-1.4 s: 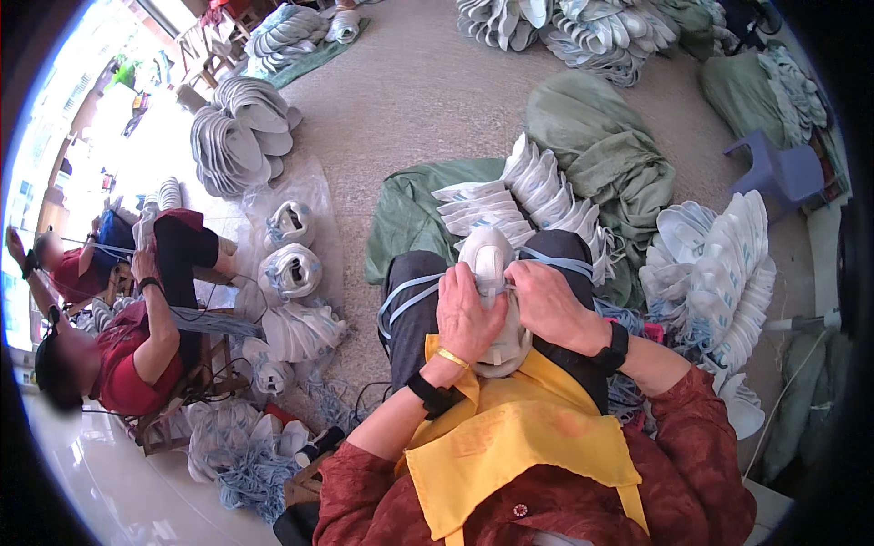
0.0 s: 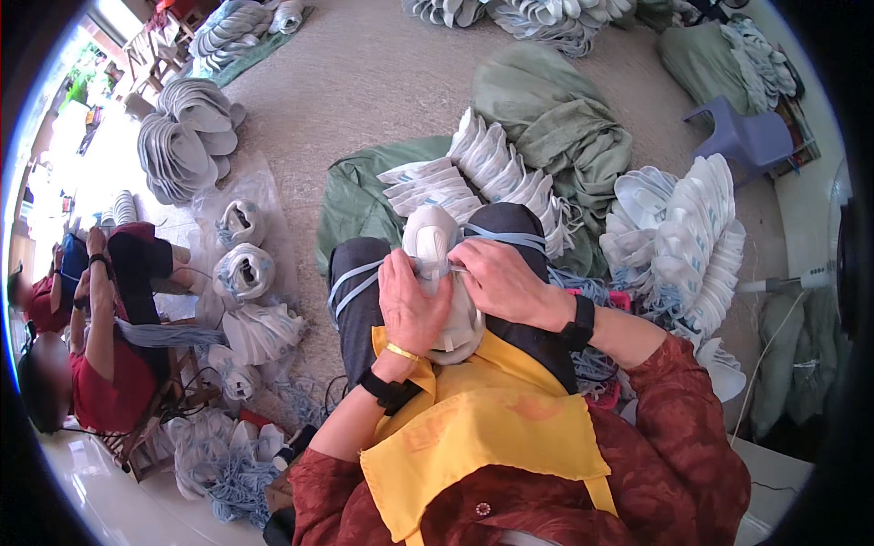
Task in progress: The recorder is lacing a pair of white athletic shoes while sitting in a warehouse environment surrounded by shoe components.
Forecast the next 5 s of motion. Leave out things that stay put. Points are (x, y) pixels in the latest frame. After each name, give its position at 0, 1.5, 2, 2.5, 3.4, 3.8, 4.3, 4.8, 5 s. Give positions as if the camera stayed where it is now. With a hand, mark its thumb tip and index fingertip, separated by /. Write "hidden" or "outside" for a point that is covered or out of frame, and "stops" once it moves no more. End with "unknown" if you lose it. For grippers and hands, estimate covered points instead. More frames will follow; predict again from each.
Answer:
left hand: (442, 274)/(415, 264) (405, 274)/(398, 273) (412, 281)/(401, 280) (446, 276)/(441, 265) (413, 303)/(419, 279) (389, 353)/(383, 351) (421, 307)/(408, 277) (412, 287)/(406, 262) (412, 286)/(407, 261)
right hand: (466, 271)/(457, 259) (462, 264)/(457, 260) (462, 264)/(457, 260) (453, 265)/(454, 260) (450, 261)/(450, 247) (449, 283)/(443, 262) (438, 281)/(457, 283) (436, 286)/(430, 274) (434, 285)/(432, 274)

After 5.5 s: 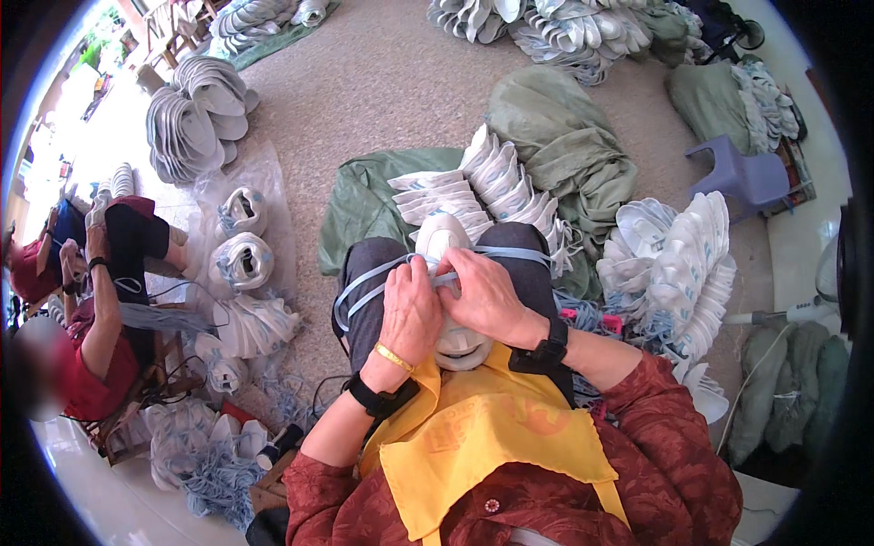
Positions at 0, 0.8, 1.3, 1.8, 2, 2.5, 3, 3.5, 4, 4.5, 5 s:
white athletic shoe: (451, 291) (450, 292) (451, 292) (452, 292) (451, 288) (453, 293) (455, 290) (452, 296) (460, 300) (469, 306) (469, 306)
light blue shoelace: (441, 277) (444, 289) (444, 294) (447, 292) (445, 291) (454, 291) (453, 281) (455, 287) (490, 302) (494, 290) (483, 273)
left hand: (427, 292)/(426, 267) (426, 311)/(435, 287) (426, 305)/(435, 288) (430, 302)/(435, 283) (428, 297)/(433, 279) (439, 298)/(440, 279) (448, 294)/(439, 280) (440, 300)/(438, 274) (459, 309)/(464, 293) (466, 301)/(471, 300) (478, 299)/(475, 304)
right hand: (443, 288)/(446, 268) (451, 298)/(454, 286) (451, 304)/(453, 296) (450, 297)/(455, 292) (457, 302)/(460, 296) (462, 302)/(459, 293) (464, 283)/(461, 275) (474, 318)/(476, 309) (534, 359)/(529, 355) (524, 277)/(508, 263) (523, 233)/(502, 241)

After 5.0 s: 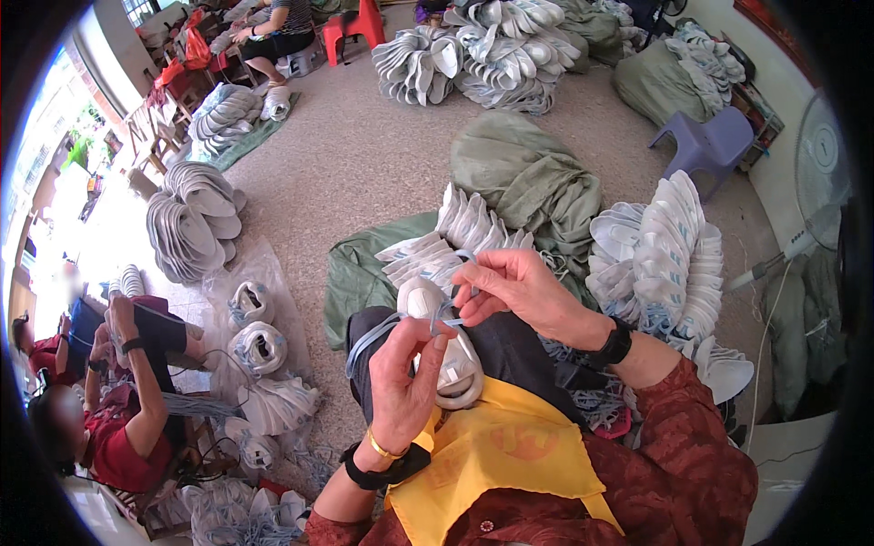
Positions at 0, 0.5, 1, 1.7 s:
light blue shoelace: (441, 315) (427, 307) (420, 315) (427, 322)
left hand: (441, 337)/(441, 342) (426, 329)/(426, 332) (419, 330)/(415, 332) (429, 337)/(425, 339)
right hand: (466, 275)/(455, 287) (449, 306)/(438, 294) (440, 338)/(428, 306) (434, 328)/(433, 321)

